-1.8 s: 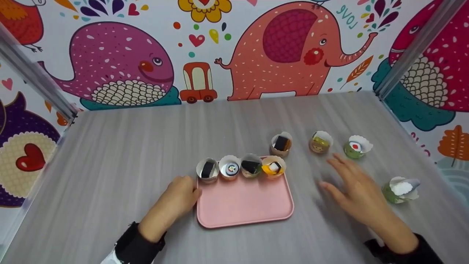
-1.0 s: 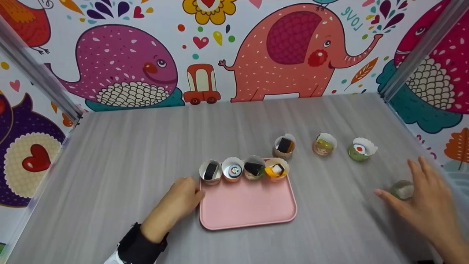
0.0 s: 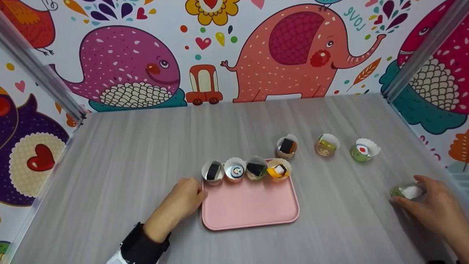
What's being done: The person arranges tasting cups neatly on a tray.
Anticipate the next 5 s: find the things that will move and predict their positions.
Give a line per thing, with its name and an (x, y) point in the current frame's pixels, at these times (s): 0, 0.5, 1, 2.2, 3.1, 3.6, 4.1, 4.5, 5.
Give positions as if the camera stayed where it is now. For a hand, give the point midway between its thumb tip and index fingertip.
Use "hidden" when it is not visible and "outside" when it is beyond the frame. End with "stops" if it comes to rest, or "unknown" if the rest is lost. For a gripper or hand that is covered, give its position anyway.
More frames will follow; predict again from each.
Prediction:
green paper cup with white and grey sushi: (407, 193) (406, 191) (403, 190) (398, 186) (372, 175) (344, 176) (309, 174) (276, 179) (246, 189)
right hand: (406, 192) (404, 194) (403, 193) (398, 190) (367, 180) (339, 180) (304, 178) (270, 180) (243, 192)

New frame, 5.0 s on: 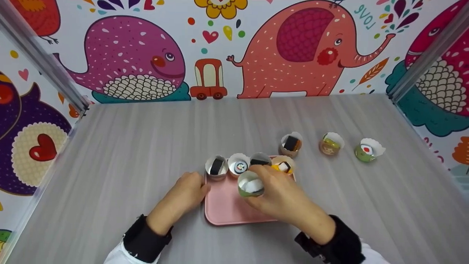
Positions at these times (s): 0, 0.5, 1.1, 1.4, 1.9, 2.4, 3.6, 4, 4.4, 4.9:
green paper cup with white and grey sushi: (251, 185) (227, 195) (216, 202) stops
right hand: (248, 188) (226, 200) (217, 209) (215, 207) (215, 202) (244, 178) (356, 149) (366, 149) (362, 149) (361, 151)

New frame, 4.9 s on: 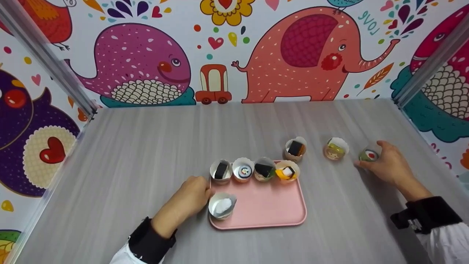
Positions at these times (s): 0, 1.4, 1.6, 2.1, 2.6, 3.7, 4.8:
green paper cup with red-centred sushi roll: (369, 156) (368, 153) (365, 154) (352, 161) (336, 169) (278, 191) (249, 203)
right hand: (367, 156) (361, 154) (358, 155) (345, 162) (328, 170) (273, 194) (243, 206)

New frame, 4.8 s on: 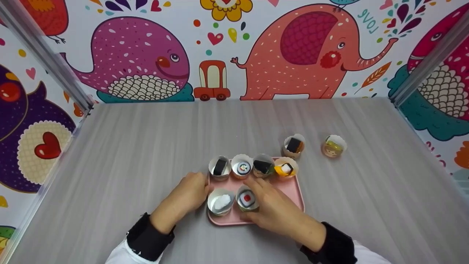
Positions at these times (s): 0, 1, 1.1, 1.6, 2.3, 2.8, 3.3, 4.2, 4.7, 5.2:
tan paper cup with yellow-green sushi: (333, 146) (333, 146) (333, 146) (333, 146) (333, 146) (333, 146) (332, 145) (336, 146) (334, 150) (324, 158)
right hand: (242, 202) (250, 195) (253, 193) (288, 178) (318, 158) (324, 145) (328, 146) (330, 149) (327, 152) (318, 160)

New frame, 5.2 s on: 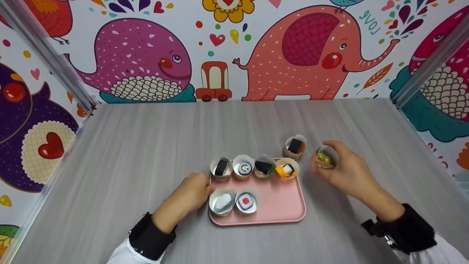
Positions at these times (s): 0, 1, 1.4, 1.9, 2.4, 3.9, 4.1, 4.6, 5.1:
tan paper cup with yellow-green sushi: (325, 158) (284, 189) (276, 198) (271, 202) stops
right hand: (319, 160) (278, 191) (270, 201) (264, 205) (263, 205) (304, 165) (308, 157) (305, 147) (298, 147)

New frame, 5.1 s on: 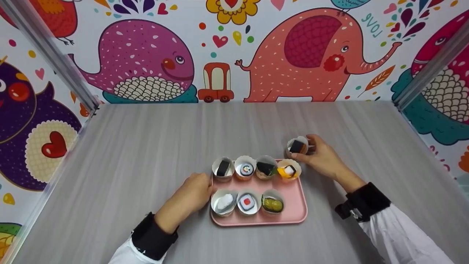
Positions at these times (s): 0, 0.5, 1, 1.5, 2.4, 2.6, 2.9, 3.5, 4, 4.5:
brown paper cup with black and orange sushi: (298, 147) (297, 147) (297, 147) (303, 147) (324, 150) (324, 153) (322, 161) (315, 178) (304, 190) (299, 198)
right hand: (299, 149) (296, 150) (294, 151) (300, 151) (320, 154) (320, 158) (317, 167) (308, 183) (299, 194) (293, 200)

